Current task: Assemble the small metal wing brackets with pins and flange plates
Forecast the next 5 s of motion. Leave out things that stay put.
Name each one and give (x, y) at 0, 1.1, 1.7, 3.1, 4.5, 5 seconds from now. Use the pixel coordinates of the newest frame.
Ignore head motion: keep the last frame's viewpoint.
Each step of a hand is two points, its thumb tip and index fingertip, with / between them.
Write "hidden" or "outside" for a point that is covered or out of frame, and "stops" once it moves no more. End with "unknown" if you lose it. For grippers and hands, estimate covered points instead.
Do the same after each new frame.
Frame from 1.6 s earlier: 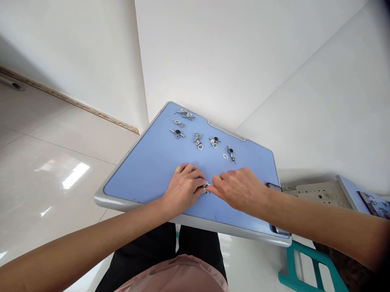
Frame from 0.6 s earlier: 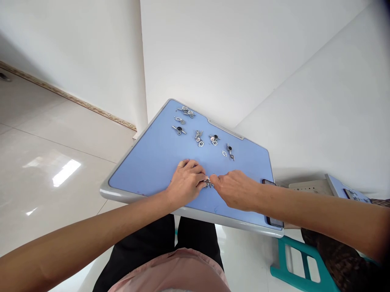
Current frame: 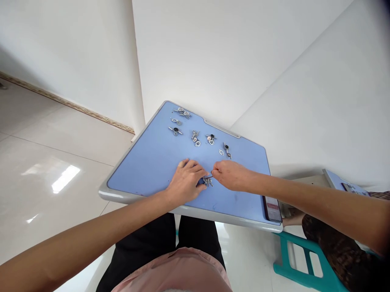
right hand: (216, 173)/(218, 181) (224, 184)/(224, 186) (221, 183)/(225, 183) (223, 181)/(223, 179) unknown

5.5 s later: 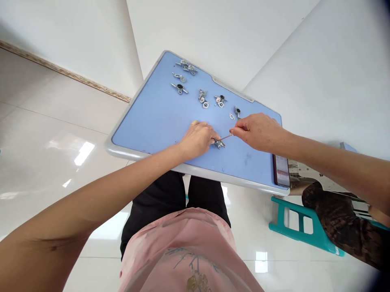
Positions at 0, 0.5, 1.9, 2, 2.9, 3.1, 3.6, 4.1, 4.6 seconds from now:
small clear-handled screwdriver: (230, 135) (230, 132) (228, 148) (228, 148) (229, 144) (229, 143) (240, 144) (236, 139) (234, 140)
left hand: (212, 139)/(219, 141) (211, 138)/(218, 141) (215, 146)/(217, 145) (216, 147)/(217, 145) (215, 143)/(214, 147) (214, 143)/(215, 146) (218, 148)/(219, 141) (221, 145)/(220, 142) (219, 144)/(220, 142)
right hand: (233, 130)/(238, 139) (231, 126)/(235, 133) (229, 146)/(232, 150) (230, 147)/(233, 150) unknown

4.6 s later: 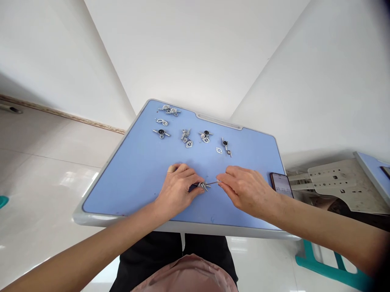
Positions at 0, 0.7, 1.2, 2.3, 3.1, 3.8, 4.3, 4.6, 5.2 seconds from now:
small clear-handled screwdriver: (216, 182) (213, 181) hidden (208, 183) (207, 183) hidden hidden hidden (207, 185)
right hand: (222, 182)/(224, 186) (230, 180)/(222, 185) (214, 188)/(214, 189) (228, 179)/(212, 185) (225, 182)/(209, 188) (217, 185)/(209, 191) (216, 184)/(210, 189) (216, 186)/(213, 191) (225, 186)/(218, 191)

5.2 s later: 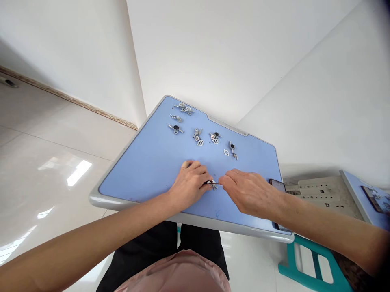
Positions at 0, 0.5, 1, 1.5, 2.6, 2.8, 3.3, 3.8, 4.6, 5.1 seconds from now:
small clear-handled screwdriver: (218, 183) (217, 183) hidden hidden (217, 182) (218, 181) (223, 181) (214, 170) (212, 173) (216, 180)
left hand: (213, 184)/(212, 183) (213, 184)/(212, 183) (212, 182)/(210, 184) (212, 182)/(209, 184) (203, 179)/(212, 181) (202, 179)/(211, 182) (202, 178)/(211, 178) (199, 177)/(204, 180) (200, 177)/(204, 185) (202, 182)/(204, 186)
right hand: (234, 185)/(227, 189) (237, 187)/(227, 190) (219, 183)/(225, 184) (220, 184)/(227, 186) (221, 177)/(221, 179) (219, 177)/(225, 178) (231, 184)/(220, 180) (220, 177)/(210, 170) (209, 177)/(203, 173) (209, 183)/(205, 178)

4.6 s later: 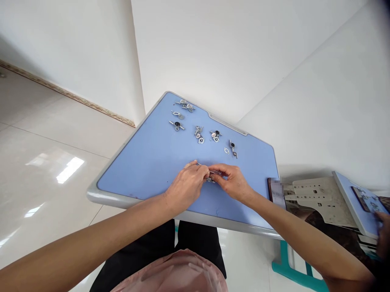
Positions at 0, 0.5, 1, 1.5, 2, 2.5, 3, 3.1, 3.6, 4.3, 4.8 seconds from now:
small clear-handled screwdriver: (213, 171) (217, 178) (221, 175) (245, 182) hidden hidden hidden hidden hidden (244, 179) (238, 181)
left hand: (201, 175)/(205, 182) (203, 180)/(205, 183) (204, 181)/(208, 182) (208, 180)/(209, 179) (208, 180)/(210, 180) (206, 180)/(210, 180) (205, 181)/(210, 180) (206, 181)/(210, 180) (205, 183)/(210, 180) (203, 185)/(209, 176) (204, 180)/(210, 179)
right hand: (210, 175)/(204, 170) (210, 181)/(206, 175) (216, 186)/(216, 176) (242, 182)/(240, 186) (216, 185)/(214, 186) (213, 188)/(212, 192) (209, 188)/(209, 194) (212, 187)/(211, 183) (209, 186)/(210, 189) (243, 177)/(234, 170) (238, 175)/(234, 180)

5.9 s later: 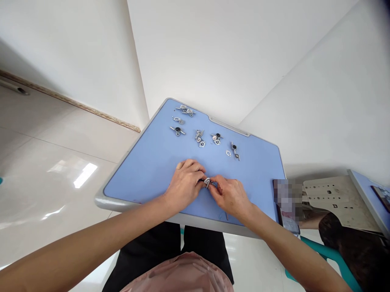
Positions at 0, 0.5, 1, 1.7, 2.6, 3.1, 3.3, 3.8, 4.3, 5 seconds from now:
small metal wing bracket assembly: (207, 182) (206, 181) (208, 182) (209, 182) (205, 183) (205, 180) (207, 179) (206, 179) (211, 189) (211, 189)
small clear-handled screwdriver: (227, 215) (227, 215) (227, 215) (232, 195) (229, 182) (219, 176) (219, 179) (231, 188) (236, 192) (234, 189)
left hand: (204, 179)/(207, 183) (202, 181)/(207, 183) (202, 184)/(208, 176) (205, 181)/(210, 180) (203, 187)/(200, 175) (200, 184)/(202, 173) (202, 180)/(205, 173) (203, 180)/(211, 172) (206, 189)/(214, 179) (211, 188)/(209, 190)
right hand: (210, 185)/(211, 184) (208, 185)/(211, 184) (218, 178)/(219, 179) (234, 198)/(232, 195) (226, 186)/(224, 172) (217, 180)/(214, 167) (217, 183)/(214, 170) (230, 193)/(223, 187) (236, 195)/(231, 195) (232, 190)/(229, 190)

